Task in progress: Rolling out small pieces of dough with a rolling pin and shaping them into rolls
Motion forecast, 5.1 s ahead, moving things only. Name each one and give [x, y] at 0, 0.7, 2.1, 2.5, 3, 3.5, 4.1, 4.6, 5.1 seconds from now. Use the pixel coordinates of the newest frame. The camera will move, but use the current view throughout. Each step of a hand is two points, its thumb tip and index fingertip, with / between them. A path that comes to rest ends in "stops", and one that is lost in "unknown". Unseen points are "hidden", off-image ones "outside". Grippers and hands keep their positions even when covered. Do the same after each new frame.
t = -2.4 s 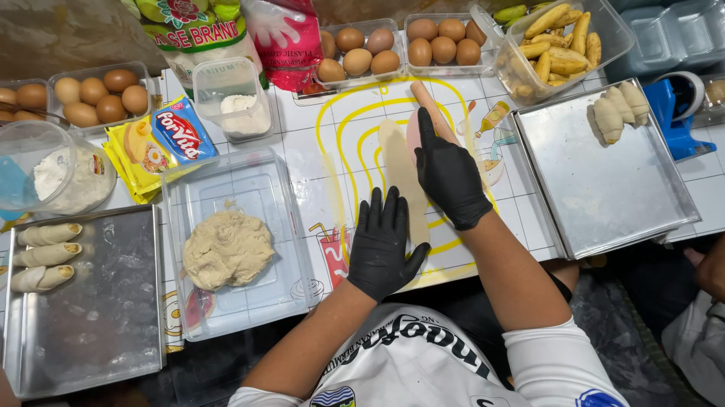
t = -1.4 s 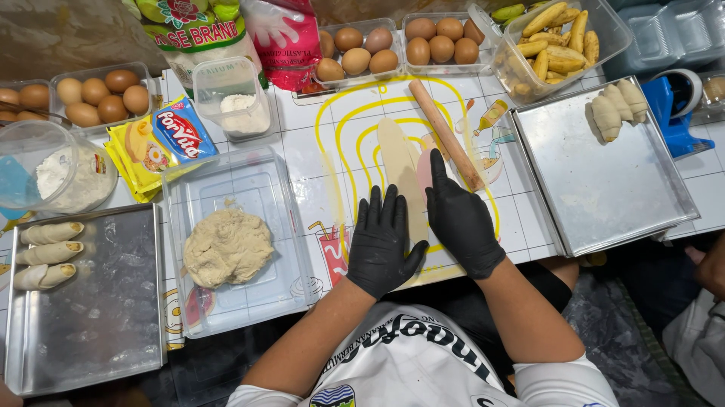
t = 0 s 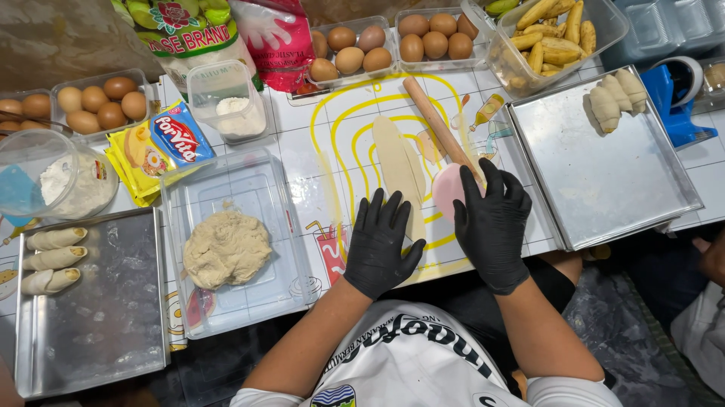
pink plastic dough scraper: [450, 190] [467, 215] stops
small dough scrap: [417, 171] [417, 171] [417, 171] [415, 174] [417, 182] [418, 188] [419, 178] [384, 210] [371, 207]
left hand: [422, 240]/[410, 204] [422, 241]/[408, 204] [421, 241]/[407, 204] [421, 242]/[407, 205] [422, 242]/[406, 205] [423, 242]/[408, 205] [410, 228]/[401, 194] [374, 188]/[392, 178] [364, 190]/[382, 196]
right hand: [462, 205]/[464, 171] [425, 190]/[408, 144] [411, 157]/[401, 141] [410, 150]/[414, 150] [420, 187]/[419, 176] [419, 196]/[419, 189] [418, 180]/[419, 175] [391, 213]/[389, 206] [425, 184]/[427, 170]

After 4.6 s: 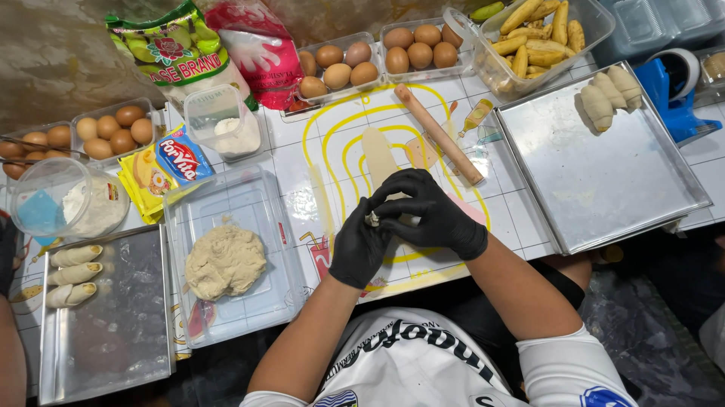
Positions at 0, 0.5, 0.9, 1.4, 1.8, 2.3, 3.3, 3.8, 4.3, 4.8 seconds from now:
pink plastic dough scraper: [467, 211] [467, 211] [467, 211] [467, 211] [467, 211] [467, 211] [467, 211] [467, 211] [432, 211] [367, 173]
small dough scrap: [373, 219] [364, 216] hidden hidden hidden hidden [217, 206] stops
left hand: [365, 198]/[383, 187] [357, 200]/[374, 205] [361, 206]/[370, 195] [368, 213]/[372, 198] [280, 222]/[318, 254] [246, 234]/[253, 220] [363, 276]/[359, 247] [421, 264]/[399, 211] [413, 260]/[393, 207] [378, 256]/[369, 222]
right hand: [377, 222]/[375, 215] [409, 193]/[410, 178] [418, 184]/[416, 175] [415, 186]/[413, 178] [418, 184]/[415, 178] [415, 188]/[412, 180] [430, 198]/[431, 167] [447, 242]/[471, 194] [441, 229]/[462, 191] [405, 173]/[414, 137]

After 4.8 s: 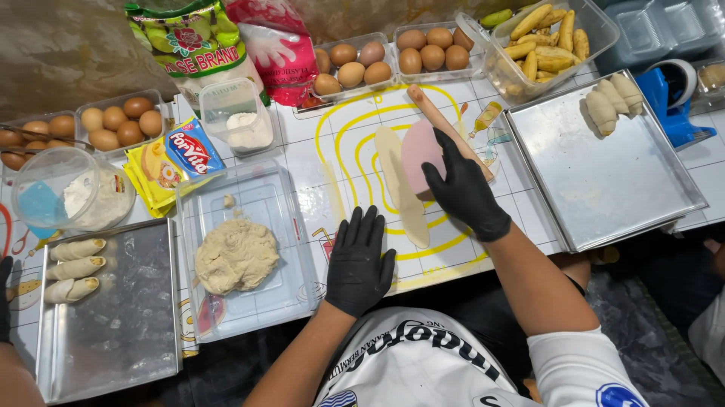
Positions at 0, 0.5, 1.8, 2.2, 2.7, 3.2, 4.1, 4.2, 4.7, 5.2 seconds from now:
pink plastic dough scraper: [421, 157] [375, 128] [365, 126] [363, 129] [362, 128] [366, 127] [369, 144] [371, 147] [381, 162] [389, 193]
right hand: [422, 170]/[430, 134] [391, 142]/[397, 104] [388, 145]/[392, 100] [389, 145]/[387, 107] [390, 143]/[385, 106] [393, 139]/[388, 108] [407, 144]/[386, 127] [394, 165]/[393, 129] [401, 186]/[403, 151] [414, 218]/[411, 187]

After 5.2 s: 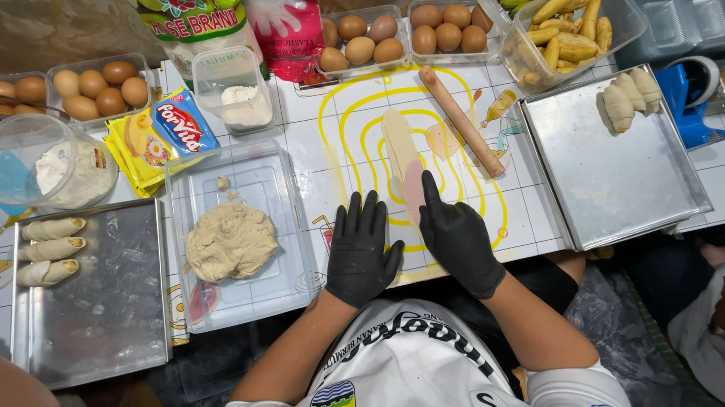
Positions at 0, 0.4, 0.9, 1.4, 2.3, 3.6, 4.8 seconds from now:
pink plastic dough scraper: [415, 190] [428, 224] [480, 176] [478, 179] [476, 180] stops
thin dough trimming: hidden [394, 169] [394, 169] [394, 169] [393, 165] [394, 166] [378, 159]
left hand: [401, 242]/[385, 205] [401, 242]/[384, 205] [421, 243]/[410, 205] [403, 216]/[402, 211] [402, 201]/[401, 195] [399, 200]/[404, 187] [357, 192]/[356, 184]
right hand: [424, 211]/[422, 179] [445, 242]/[439, 208] [492, 190]/[508, 158] [490, 192]/[505, 161] [488, 192]/[502, 160] [486, 192]/[499, 161] [480, 195]/[495, 163]

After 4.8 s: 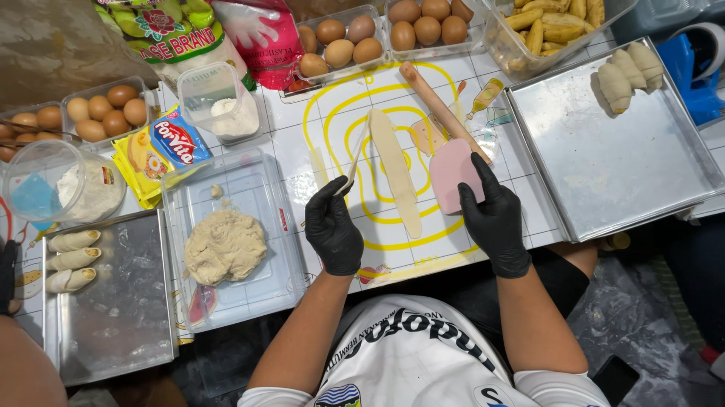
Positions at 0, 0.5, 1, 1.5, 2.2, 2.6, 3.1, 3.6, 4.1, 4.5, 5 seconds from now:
pink plastic dough scraper: [454, 175] [409, 122] [416, 92] [418, 121] [420, 127] stops
thin dough trimming: [357, 161] [352, 162] [342, 188] [351, 193] [358, 186] [361, 197] [355, 195] [355, 197] [347, 203] hidden hidden
left hand: [337, 194]/[334, 187] [333, 192]/[331, 184] [332, 198]/[333, 187] [337, 196]/[337, 188] [343, 191]/[342, 170] [353, 194]/[349, 168] [355, 187]/[358, 172] [366, 190]/[370, 175] [336, 188]/[351, 204] [356, 196]/[362, 181] [339, 191]/[359, 204]
right hand: [467, 190]/[478, 157] [427, 134]/[434, 102] [436, 101]/[446, 62] [415, 137]/[417, 101] [370, 185]/[353, 173] [363, 201]/[348, 188] [364, 196]/[347, 178] [369, 194]/[360, 189] [385, 165]/[375, 148] [392, 157]/[381, 141] [422, 131]/[417, 111]

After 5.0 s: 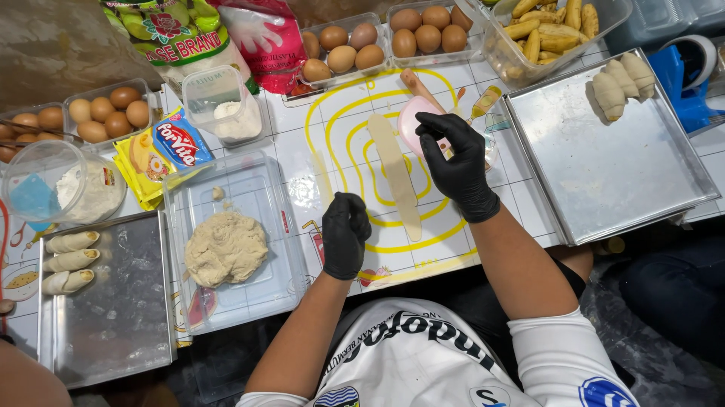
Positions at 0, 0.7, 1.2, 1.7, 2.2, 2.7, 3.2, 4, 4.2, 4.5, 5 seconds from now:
wooden rolling pin: [432, 102] [432, 102] [432, 102] [449, 116] [452, 103] [410, 134] [403, 138] [377, 141] [375, 138] [375, 153] [375, 136]
left hand: [341, 193]/[361, 205] [255, 240]/[292, 247] [189, 225]/[192, 189] [415, 267]/[410, 233] [440, 262]/[415, 209] [434, 270]/[417, 217] [434, 269]/[417, 218] [428, 269]/[414, 223] stops
right hand: [425, 133]/[420, 114] [421, 137]/[417, 120] [417, 142]/[412, 125] [447, 133]/[463, 103] [454, 126]/[460, 104] [422, 149]/[421, 137] [417, 144]/[406, 131] [393, 127]/[388, 104] [393, 118]/[386, 90] [402, 160]/[392, 131] [379, 113]/[385, 82]

